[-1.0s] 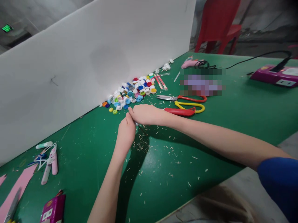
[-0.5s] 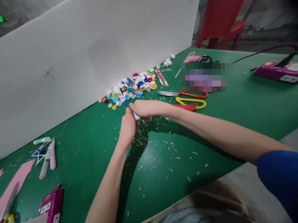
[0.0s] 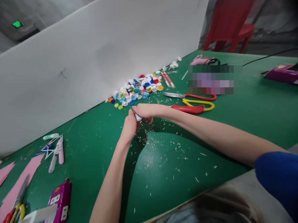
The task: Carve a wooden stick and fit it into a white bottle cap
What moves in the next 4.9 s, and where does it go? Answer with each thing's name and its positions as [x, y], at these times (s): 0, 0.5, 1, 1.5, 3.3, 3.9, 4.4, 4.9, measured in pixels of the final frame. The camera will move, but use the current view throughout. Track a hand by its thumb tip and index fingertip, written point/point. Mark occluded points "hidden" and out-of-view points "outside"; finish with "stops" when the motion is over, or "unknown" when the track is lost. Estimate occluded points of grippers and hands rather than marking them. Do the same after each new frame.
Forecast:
white bottle cap: [138, 117] [141, 117] [146, 118] [147, 116] [146, 117] [145, 116] stops
left hand: [130, 107]/[136, 121] [134, 106]/[142, 119] [140, 108]/[145, 122] [140, 107]/[147, 122] unknown
right hand: [132, 108]/[138, 119] [135, 108]/[140, 119] [140, 107]/[143, 121] [140, 105]/[143, 118] [140, 105]/[142, 116] [141, 106]/[143, 115] [141, 103]/[141, 112] [144, 103]/[143, 114]

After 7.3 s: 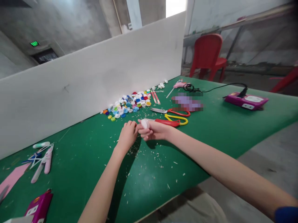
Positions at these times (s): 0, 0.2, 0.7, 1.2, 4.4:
white bottle cap: [145, 124] [144, 126] [141, 133] [142, 138] [142, 141]
scissors with red and yellow handles: [171, 115] [171, 115] [171, 115] hidden [141, 111]
right hand: [137, 121]/[143, 126] [136, 127]/[141, 129] [147, 118]/[152, 126] unknown

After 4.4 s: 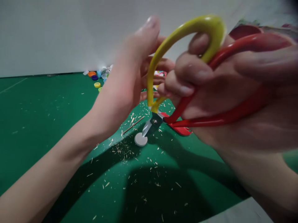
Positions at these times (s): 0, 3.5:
right hand: [217, 35]/[181, 65] [155, 74]/[169, 90]

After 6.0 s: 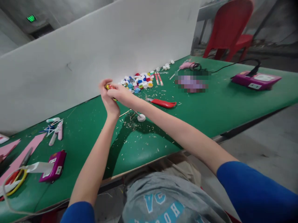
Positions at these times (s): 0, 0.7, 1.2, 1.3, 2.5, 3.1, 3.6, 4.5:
white bottle cap: [142, 117] [137, 114] [134, 114] [135, 114] [135, 128] [128, 124] [123, 145] [120, 117]
scissors with red and yellow handles: [116, 98] [156, 89] [154, 95] [155, 97] [146, 108] [145, 99] [149, 97] [150, 103]
left hand: [108, 89]/[115, 85] [142, 116]/[139, 113] [138, 116]/[133, 117] [139, 116]/[135, 117] [137, 129]/[135, 127] [133, 125]/[128, 125] [124, 144]/[127, 143] [124, 120]/[121, 113]

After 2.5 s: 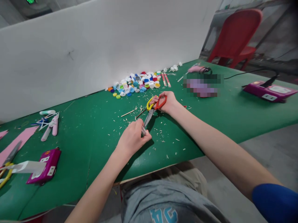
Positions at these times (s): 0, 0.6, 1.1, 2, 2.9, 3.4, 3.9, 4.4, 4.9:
white bottle cap: [143, 131] [137, 126] [132, 151] [126, 116] [126, 120] [127, 119] [125, 120] [123, 120] [120, 125]
scissors with red and yellow handles: [153, 108] [155, 99] [159, 97] [159, 104] stops
dark thin wooden stick: [141, 113] [141, 113] [141, 113] [141, 113] [137, 112] [135, 112] [134, 113] [132, 116] [128, 124]
left hand: [144, 131]/[142, 129] [140, 126]/[135, 126] [131, 148]/[135, 147] [129, 120]/[126, 112] [132, 124]/[127, 113] [133, 125]/[127, 114] [130, 124]/[126, 112] [127, 122]/[124, 112] [116, 119]/[119, 121]
right hand: [159, 93]/[162, 96] [166, 81]/[168, 84] [172, 80]/[175, 82] [160, 92]/[161, 91] [137, 108]/[136, 110] [141, 105]/[143, 104] [141, 108]/[143, 107] [141, 114]/[143, 111] [134, 126]/[138, 128]

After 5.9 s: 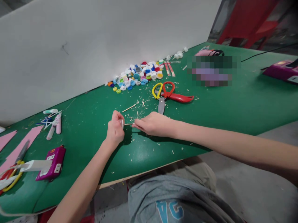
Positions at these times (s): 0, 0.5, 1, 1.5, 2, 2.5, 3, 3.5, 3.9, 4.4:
white bottle cap: [122, 124] [119, 127] [119, 123] [130, 120] [144, 126] [142, 123] [140, 125] [141, 121] [143, 121] [145, 119]
left hand: [118, 117]/[121, 121] [111, 122]/[118, 123] [114, 116]/[118, 118] [138, 116]/[130, 119] [157, 125]/[142, 123] [159, 125]/[138, 120] [152, 123]/[138, 124] [147, 120]/[141, 119] [147, 120]/[142, 118] [151, 118]/[144, 112]
right hand: [133, 128]/[139, 127] [129, 128]/[139, 134] [131, 125]/[139, 130] [134, 127]/[137, 130] [143, 135]/[148, 135] [139, 119]/[149, 125] [140, 120]/[150, 127] [140, 117]/[151, 123] [140, 117]/[150, 123] [143, 113]/[148, 120]

